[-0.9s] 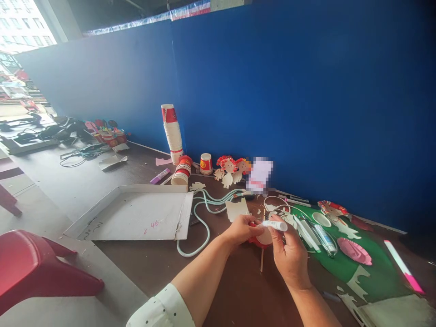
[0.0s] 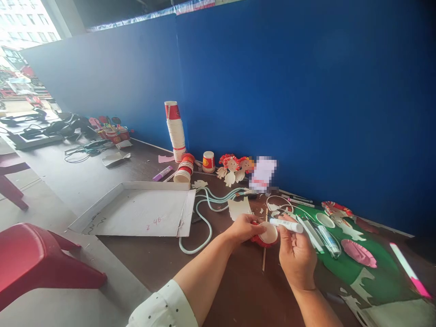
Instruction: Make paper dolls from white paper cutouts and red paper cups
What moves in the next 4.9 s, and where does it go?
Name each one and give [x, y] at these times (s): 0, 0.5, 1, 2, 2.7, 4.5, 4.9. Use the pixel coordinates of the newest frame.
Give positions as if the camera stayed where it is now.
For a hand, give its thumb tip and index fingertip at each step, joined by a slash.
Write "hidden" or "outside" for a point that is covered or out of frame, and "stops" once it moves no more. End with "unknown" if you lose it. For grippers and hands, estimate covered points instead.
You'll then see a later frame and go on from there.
white glue tube: [286, 224] [279, 224] [279, 223] [314, 233] [304, 236] [270, 202] [270, 202]
left hand: [268, 229]/[265, 228] [269, 229]/[265, 229] [268, 231]/[264, 230] [266, 226]/[261, 225] [268, 227]/[262, 225] [259, 212]/[255, 205] [207, 184]/[205, 182]
right hand: [279, 228]/[281, 216] [276, 228]/[277, 217] [276, 226]/[277, 216] [310, 224]/[314, 229] [308, 229]/[314, 232] [272, 233]/[272, 236] [274, 232]/[274, 232]

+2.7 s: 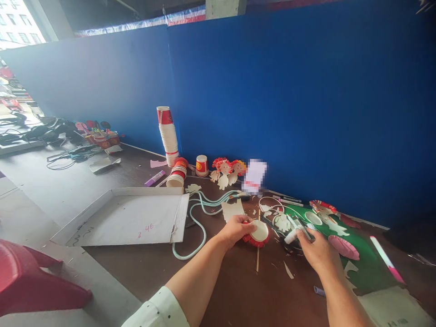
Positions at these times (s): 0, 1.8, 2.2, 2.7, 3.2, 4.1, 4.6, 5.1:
white glue tube: [294, 234] [256, 202] stops
red fringed paper cup doll head: [258, 233] [260, 241] [261, 237] [259, 236] [263, 238] [251, 252] stops
white paper doll cutout with red back: [193, 188] [193, 188] [197, 181] [202, 172] [254, 234] [251, 231] stops
left hand: [260, 227]/[254, 226] [251, 213]/[247, 206] [200, 187]/[198, 186] [205, 178]/[204, 178] [258, 225]/[253, 226] [256, 235]/[264, 227] [253, 235]/[260, 231] [251, 233]/[259, 231]
right hand: [298, 228]/[303, 230] [264, 233]/[264, 236] [266, 232]/[266, 232] [265, 231]/[264, 233] [263, 232]/[259, 232] [255, 243]/[252, 247] [254, 245]/[255, 253] [253, 244]/[251, 251]

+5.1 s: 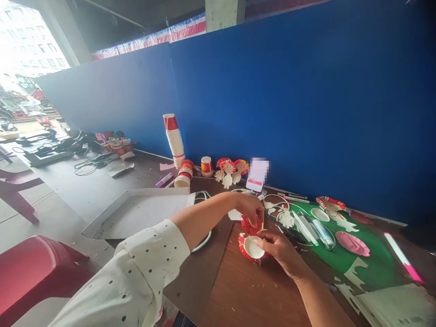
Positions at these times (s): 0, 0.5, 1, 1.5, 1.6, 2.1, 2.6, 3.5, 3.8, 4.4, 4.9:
red fringed paper cup doll head: [253, 247] [253, 247] [255, 249] [259, 236] [260, 235] [260, 235] [260, 237] [258, 237] [259, 238] [254, 218] [264, 216]
white paper doll cutout with red back: [250, 225] [250, 224] [250, 225] [260, 215] [263, 214] [262, 214] [264, 218] [262, 217] [264, 219] [263, 245] [264, 242]
left hand: [252, 227]/[260, 225] [251, 226]/[260, 225] [253, 228]/[262, 225] [249, 212]/[243, 208] [253, 221]/[246, 212] [258, 229]/[255, 214] [260, 231]/[255, 218] [258, 232]/[254, 219] [258, 234]/[256, 221] [252, 228]/[251, 227] [241, 228]/[244, 206]
right hand: [254, 238]/[253, 244] [254, 238]/[251, 241] [253, 235]/[257, 245] [260, 225]/[256, 227] [262, 224]/[259, 227] [261, 224]/[256, 222] [262, 224]/[256, 217] [260, 224]/[254, 219] [257, 226]/[254, 225] [286, 215]/[265, 211] [266, 222]/[266, 213]

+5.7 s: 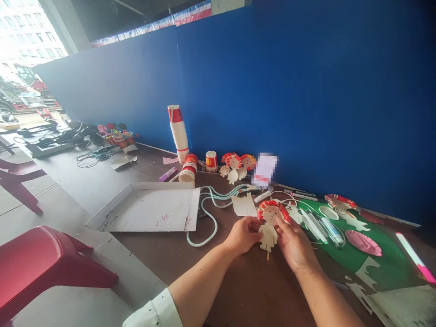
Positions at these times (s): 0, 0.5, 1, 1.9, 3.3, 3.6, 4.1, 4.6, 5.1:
red fringed paper cup doll head: [273, 213] [277, 212] [272, 212] [264, 215] [216, 160] stops
white paper doll cutout with red back: [268, 235] [271, 232] [269, 235] [262, 239] [218, 172] stops
left hand: [262, 237]/[263, 224] [266, 241]/[263, 227] [261, 236]/[263, 229] [266, 226]/[260, 219] [218, 165]/[216, 164] stops
right hand: [278, 216]/[274, 203] [280, 217]/[281, 204] [282, 214]/[276, 204] [274, 216]/[265, 205] [267, 219]/[260, 217] [265, 219]/[258, 219] [265, 220]/[258, 221] [265, 219]/[258, 221] [266, 223]/[260, 222]

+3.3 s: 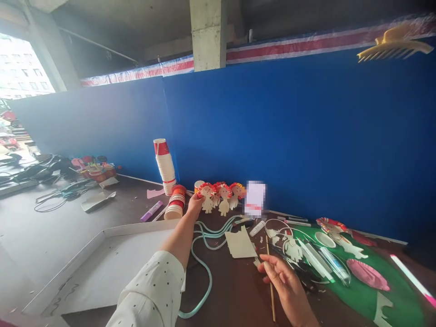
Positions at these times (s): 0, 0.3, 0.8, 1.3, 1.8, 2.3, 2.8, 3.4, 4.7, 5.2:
red fringed paper cup doll head: [224, 192] [224, 192] [224, 192] [224, 192] [224, 192] [224, 192] [224, 192] [220, 213] [276, 271] [275, 273]
right hand: [266, 261]/[259, 258] [265, 263]/[257, 261] [265, 263]/[257, 263] [264, 262]/[257, 263] [266, 269]/[259, 266] [261, 284]/[257, 288] [259, 276]/[255, 283] [257, 273]/[253, 279] [285, 254]/[270, 250] [281, 254]/[267, 249]

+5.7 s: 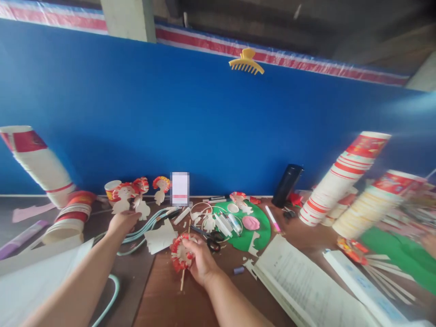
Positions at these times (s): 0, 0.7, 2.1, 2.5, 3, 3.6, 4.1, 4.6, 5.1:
red fringed paper cup doll head: [182, 253] [186, 253] [193, 250] [193, 249] [191, 251] [193, 247] [191, 248] [189, 241] [172, 248]
white paper doll cutout: [142, 210] [160, 237] [165, 242] [169, 241] [171, 244] [169, 243] [165, 246] [169, 254] [175, 260]
left hand: [140, 213]/[137, 216] [168, 245]/[166, 243] [170, 247]/[170, 246] [172, 248]/[173, 249] [174, 249]/[173, 252] [171, 245]/[168, 253] [166, 249]/[166, 249] [175, 247]/[172, 238] [173, 248]/[174, 246]
right hand: [184, 239]/[184, 236] [188, 249]/[188, 239] [191, 246]/[191, 238] [190, 243]/[190, 237] [189, 244]/[189, 236] [191, 242]/[192, 233] [193, 240]/[191, 233] [193, 237]/[194, 230] [193, 233]/[193, 230]

